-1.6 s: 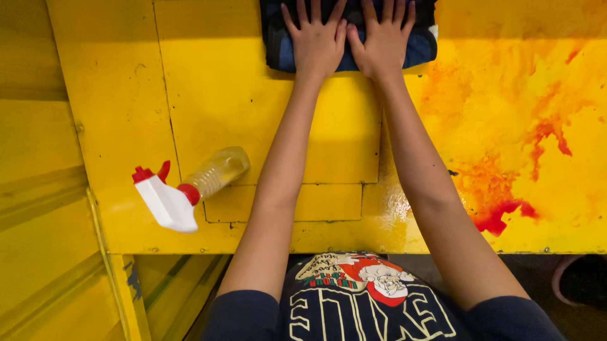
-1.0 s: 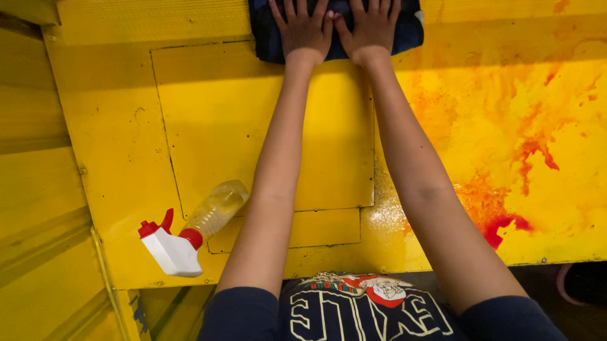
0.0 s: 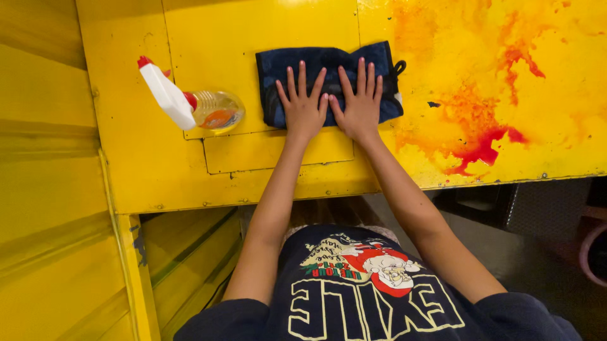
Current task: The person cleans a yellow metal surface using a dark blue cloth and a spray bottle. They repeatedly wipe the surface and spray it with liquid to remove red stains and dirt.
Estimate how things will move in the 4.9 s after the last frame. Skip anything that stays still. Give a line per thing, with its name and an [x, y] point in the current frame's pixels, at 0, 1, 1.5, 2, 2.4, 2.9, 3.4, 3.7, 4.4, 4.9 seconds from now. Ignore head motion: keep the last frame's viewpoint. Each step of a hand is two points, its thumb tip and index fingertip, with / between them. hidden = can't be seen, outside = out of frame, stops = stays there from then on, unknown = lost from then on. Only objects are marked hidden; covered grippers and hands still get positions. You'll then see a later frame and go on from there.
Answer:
dark blue cloth: [329, 86] [336, 166] [336, 171] [338, 176] [333, 172] [344, 173] [346, 176] [342, 180] [334, 161] [334, 84]
clear spray bottle with white and red trigger head: [194, 102] [194, 102] [255, 117] [400, 151] [410, 182] [289, 150] [239, 161] [221, 159] stops
left hand: [326, 95]/[324, 69] [331, 178]/[319, 162] [331, 179]/[321, 161] [335, 183]/[327, 158] [333, 182]/[326, 159] [338, 187]/[326, 165] [346, 190]/[334, 163] [331, 188]/[315, 163] [334, 166]/[319, 139] [333, 86]/[319, 55]
right hand: [331, 98]/[341, 68] [214, 134]/[219, 77] [242, 105]/[230, 75] [392, 126]/[397, 97] [400, 164]/[404, 136] [275, 146]/[266, 124] [209, 176]/[198, 146] [291, 169]/[295, 131] [339, 168]/[352, 138] [337, 87]/[352, 55]

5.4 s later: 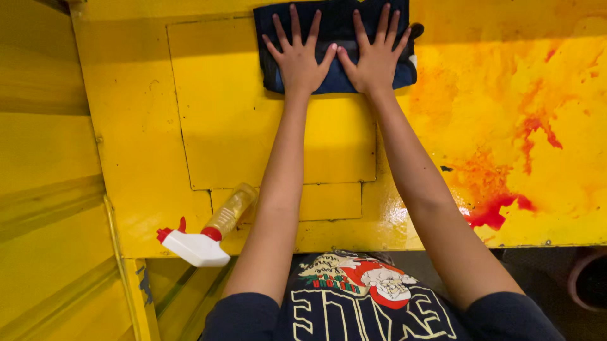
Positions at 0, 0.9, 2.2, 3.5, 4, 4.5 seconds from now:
dark blue cloth: [336, 45] [339, 12] [329, 244] [331, 52] [331, 48] [331, 43]
left hand: [336, 41]/[318, 6] [333, 9]/outside [329, 265]/[316, 234] [329, 48]/[312, 15] unknown
right hand: [338, 48]/[357, 11] [341, 9]/outside [332, 255]/[347, 228] unknown

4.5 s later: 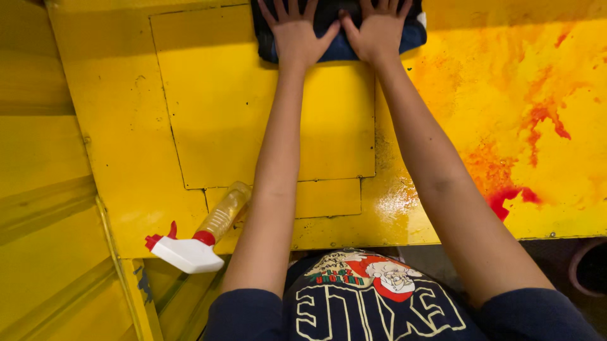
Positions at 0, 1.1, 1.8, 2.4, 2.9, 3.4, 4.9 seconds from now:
dark blue cloth: [338, 24] [341, 225] [338, 156] [334, 41] [334, 35] [333, 30] [342, 258]
left hand: [335, 23]/outside [342, 243]/[329, 209] [339, 171]/[328, 135] [334, 47]/[316, 6] unknown
right hand: [342, 18]/outside [347, 231]/[360, 203] [341, 160]/[354, 127] [336, 37]/[353, 1] unknown

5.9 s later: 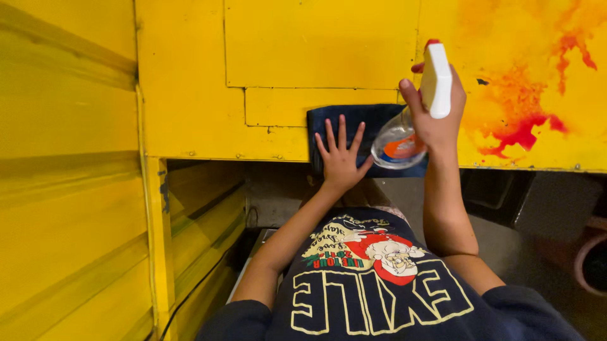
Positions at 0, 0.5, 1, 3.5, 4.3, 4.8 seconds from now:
dark blue cloth: [368, 140] [367, 138] [373, 139] outside [382, 58] [371, 141]
clear spray bottle with white and red trigger head: [415, 116] [417, 156] [324, 63] [268, 61] stops
left hand: [372, 158]/[362, 125] [372, 156]/[360, 124] [371, 154]/[359, 125] outside [383, 64]/[376, 30] [371, 152]/[366, 123]
right hand: [403, 84]/[416, 72] [407, 123]/[428, 103] [301, 48]/[323, 16] outside [390, 63]/[407, 33] [376, 146]/[391, 120]

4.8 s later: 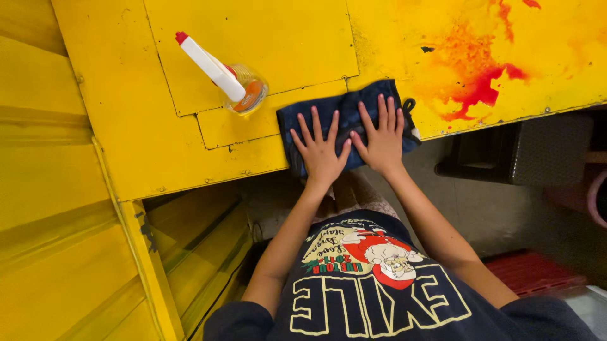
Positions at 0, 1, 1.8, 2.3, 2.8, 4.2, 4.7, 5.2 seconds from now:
dark blue cloth: [347, 128] [343, 45] outside outside outside [350, 134] [340, 132] [356, 131]
left hand: [349, 139]/[337, 111] [341, 46]/[336, 19] unknown
right hand: [353, 132]/[362, 103] [348, 41]/[356, 9] outside unknown

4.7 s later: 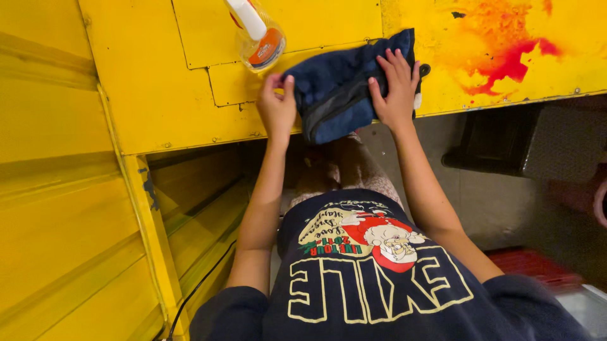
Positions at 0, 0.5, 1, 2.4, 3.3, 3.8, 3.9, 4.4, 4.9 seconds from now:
dark blue cloth: [353, 87] [370, 84] [375, 75] [340, 94] [336, 95] [328, 86] [327, 80] [324, 73] [386, 75]
clear spray bottle with white and red trigger head: [258, 34] [258, 34] [345, 26] [564, 142] [421, 24] outside stops
left hand: [290, 76]/[284, 76] [333, 111]/[325, 85] [334, 94]/[335, 82] [374, 79]/[364, 66] [324, 95]/[310, 76] [320, 97]/[301, 66] [317, 93]/[301, 63] [318, 88]/[302, 58] [383, 97]/[364, 64]
right hand: [372, 80]/[378, 60] [305, 69]/[324, 11] [332, 9]/outside [540, 124]/[549, 108] [423, 12]/[441, 2] unknown

